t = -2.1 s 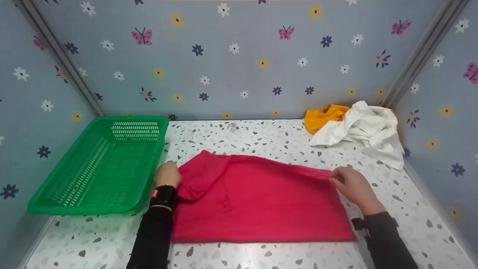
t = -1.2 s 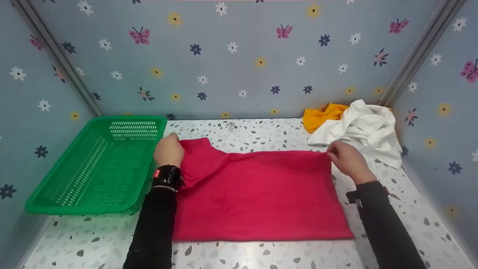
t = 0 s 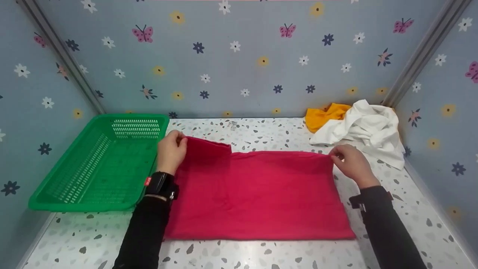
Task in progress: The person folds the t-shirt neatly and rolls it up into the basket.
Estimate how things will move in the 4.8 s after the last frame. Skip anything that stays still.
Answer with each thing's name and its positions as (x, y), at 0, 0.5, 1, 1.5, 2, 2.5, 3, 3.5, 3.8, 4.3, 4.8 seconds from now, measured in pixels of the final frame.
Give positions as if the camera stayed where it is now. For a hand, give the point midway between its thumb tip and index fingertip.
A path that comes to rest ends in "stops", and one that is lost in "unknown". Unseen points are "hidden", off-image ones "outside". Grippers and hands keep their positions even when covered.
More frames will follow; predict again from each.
red t-shirt: (255, 194) (256, 197) (255, 202) (255, 205) stops
left hand: (180, 135) (174, 152) (166, 172) (165, 186) (164, 204) (161, 218) (160, 226) (161, 228) (167, 209) (172, 175) (170, 173)
right hand: (326, 154) (329, 166) (331, 174) (331, 188) (331, 191) (331, 190) (332, 193) (334, 193) (332, 186) (329, 172) (332, 177)

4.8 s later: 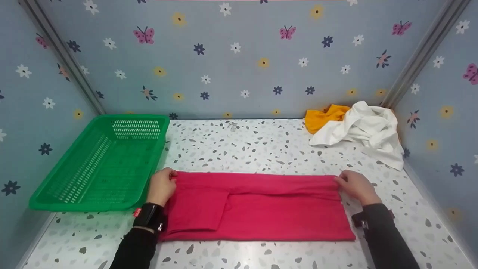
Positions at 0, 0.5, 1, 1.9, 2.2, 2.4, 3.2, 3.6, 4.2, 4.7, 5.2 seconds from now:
red t-shirt: (255, 207) (255, 207) (255, 207) (255, 207) (255, 207) (255, 207) (256, 195) (257, 182) (257, 174) (256, 178) (256, 179)
left hand: (171, 173) (172, 175) (177, 188) (185, 222) (182, 218) (181, 213) (186, 194) (189, 180) (193, 170) (197, 167) (216, 180)
right hand: (331, 178) (331, 180) (328, 186) (323, 196) (323, 202) (324, 201) (323, 191) (321, 181) (319, 179) (319, 190) (314, 187)

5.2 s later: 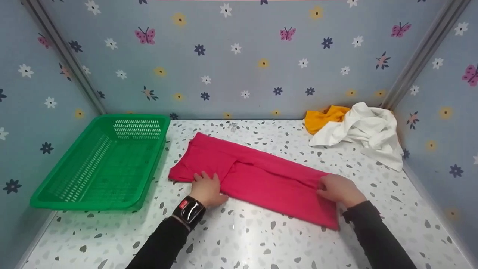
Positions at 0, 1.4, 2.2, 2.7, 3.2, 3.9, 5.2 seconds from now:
left hand: (216, 180) (222, 168) (221, 166) (228, 176) (250, 192) (247, 190) (237, 170)
right hand: (314, 187) (289, 171) (287, 175) (281, 168) (266, 157) (267, 157) (275, 173)

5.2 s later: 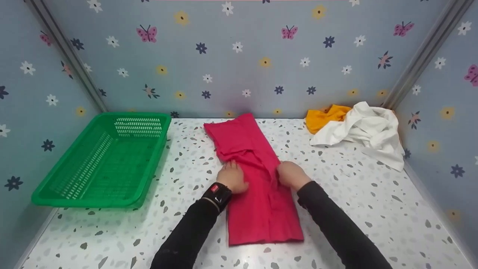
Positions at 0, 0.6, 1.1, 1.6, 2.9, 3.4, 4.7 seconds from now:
left hand: (237, 169) (237, 166) (239, 164) (239, 162) (231, 186) (223, 220) unknown

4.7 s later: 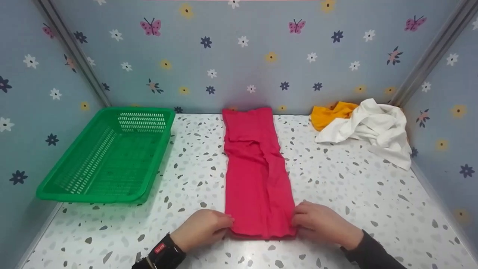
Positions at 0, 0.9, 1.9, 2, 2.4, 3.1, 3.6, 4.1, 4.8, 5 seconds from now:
right hand: (288, 225) (287, 230) (285, 189) (284, 186) (282, 185) (281, 186) (282, 185) (275, 192) (264, 207) (264, 207)

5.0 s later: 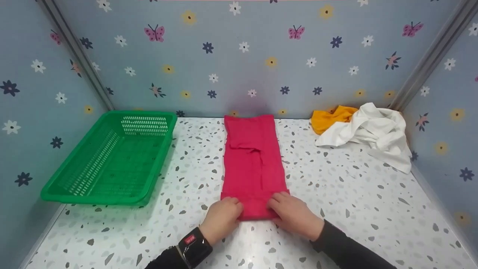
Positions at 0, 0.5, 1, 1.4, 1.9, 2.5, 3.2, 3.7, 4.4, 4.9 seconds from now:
right hand: (264, 209) (266, 206) (268, 207) (269, 206) (268, 196) (268, 193) (255, 202) stops

